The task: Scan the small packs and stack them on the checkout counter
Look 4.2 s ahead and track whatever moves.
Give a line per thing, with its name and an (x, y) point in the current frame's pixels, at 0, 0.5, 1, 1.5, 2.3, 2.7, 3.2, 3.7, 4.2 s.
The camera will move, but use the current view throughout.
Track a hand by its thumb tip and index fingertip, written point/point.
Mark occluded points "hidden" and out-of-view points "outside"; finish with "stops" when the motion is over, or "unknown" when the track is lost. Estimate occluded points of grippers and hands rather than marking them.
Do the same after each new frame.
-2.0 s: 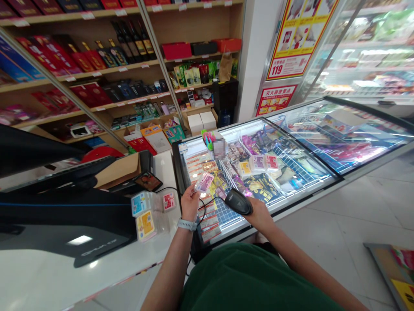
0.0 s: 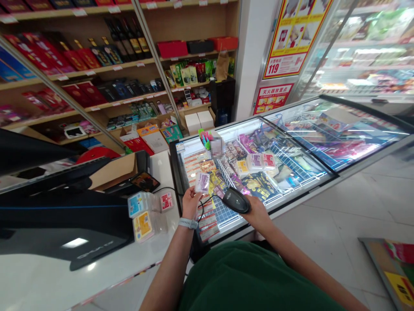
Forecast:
black handheld barcode scanner: (237, 201) (240, 202) (246, 202) (245, 200) (241, 200) (240, 201) (237, 203) stops
small clear pack with purple label: (202, 182) (218, 180) (231, 172) (239, 165) stops
left hand: (202, 192)/(198, 187) (218, 187)/(215, 187) (232, 179)/(229, 178) (241, 170)/(239, 170) unknown
right hand: (239, 209)/(241, 206) (243, 209)/(243, 203) (250, 210)/(249, 205) (252, 207)/(249, 201) (252, 208)/(244, 197) (252, 210)/(243, 198) (248, 211)/(240, 202) stops

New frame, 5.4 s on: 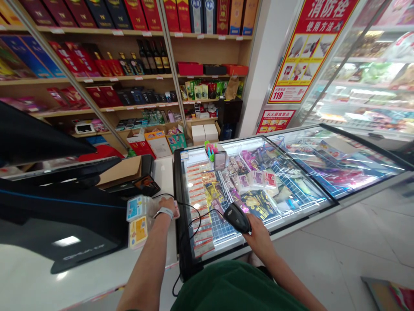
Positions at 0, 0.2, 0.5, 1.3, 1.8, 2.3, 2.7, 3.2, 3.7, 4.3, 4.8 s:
small clear pack with red label: (174, 209) (175, 210) (176, 211) (186, 200) (197, 201) (199, 205) (198, 206) (199, 205) (199, 201) (201, 190) (204, 186)

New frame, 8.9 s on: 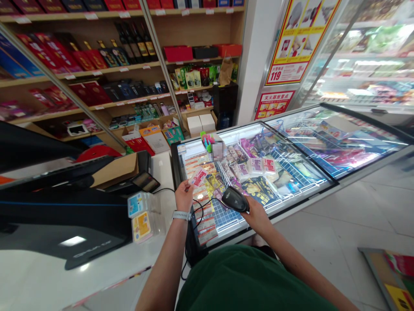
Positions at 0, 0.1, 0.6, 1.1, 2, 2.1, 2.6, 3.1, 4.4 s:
black handheld barcode scanner: (235, 200) (235, 200) (235, 200) (236, 200) (235, 199) (235, 199) (236, 201) (237, 203) (238, 214)
small clear pack with red label: (199, 178) (199, 178) (200, 179) (200, 178) (199, 177) (200, 177) (202, 178) (213, 181) (238, 168)
left hand: (194, 185)/(192, 181) (194, 185)/(191, 181) (194, 185)/(191, 181) (194, 185)/(192, 181) (194, 185)/(192, 181) (194, 185)/(192, 181) (198, 186)/(195, 181) (210, 188)/(208, 185) (238, 174)/(237, 174)
right hand: (243, 210)/(239, 201) (243, 210)/(239, 200) (244, 211)/(240, 201) (243, 210)/(240, 203) (243, 209)/(239, 201) (243, 209)/(239, 201) (244, 210)/(240, 201) (246, 213)/(241, 205) (253, 222)/(242, 210)

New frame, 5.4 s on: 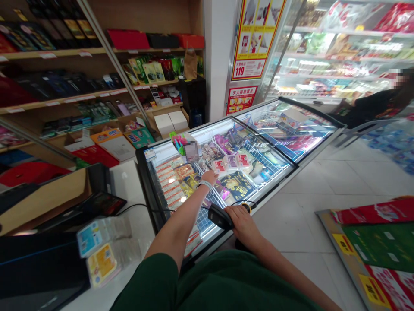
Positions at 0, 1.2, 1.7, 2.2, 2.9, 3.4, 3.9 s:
black handheld barcode scanner: (220, 217) (211, 215) stops
small clear pack with yellow label: (102, 263) (102, 263) (102, 263) (102, 263) (104, 264) (106, 263) (115, 249)
left hand: (218, 174)/(215, 178) (169, 231)/(169, 221) (146, 241)/(141, 229) (119, 261)/(88, 263) (113, 270)/(96, 263) (109, 277)/(98, 261) (115, 267)/(111, 246)
right hand: (235, 220)/(224, 212) (224, 219)/(215, 212) stops

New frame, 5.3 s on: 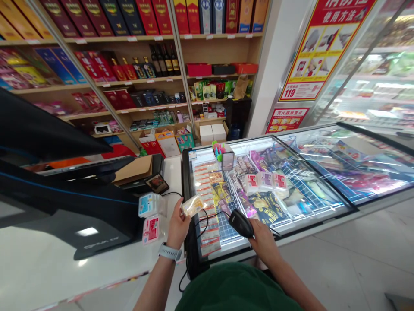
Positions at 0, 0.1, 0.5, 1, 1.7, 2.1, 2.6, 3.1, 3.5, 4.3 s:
black handheld barcode scanner: (241, 224) (241, 223) (241, 223) (241, 223) (241, 223) (241, 222) (243, 219) (244, 215) stops
small clear pack with yellow label: (192, 206) (195, 204) (199, 202) (200, 201) (205, 199) (205, 196) (208, 190) (212, 184) stops
left hand: (190, 215)/(183, 198) (192, 214)/(187, 199) (199, 213)/(191, 198) (200, 212)/(192, 197) (203, 212)/(197, 196) (204, 208)/(197, 194) (207, 201)/(200, 187) (210, 196)/(202, 183) stops
right hand: (255, 236)/(246, 223) (255, 235)/(246, 223) (254, 235)/(247, 223) (254, 235)/(246, 222) (254, 234)/(246, 222) (254, 234)/(246, 222) (255, 232)/(248, 220) (254, 227)/(249, 215) stops

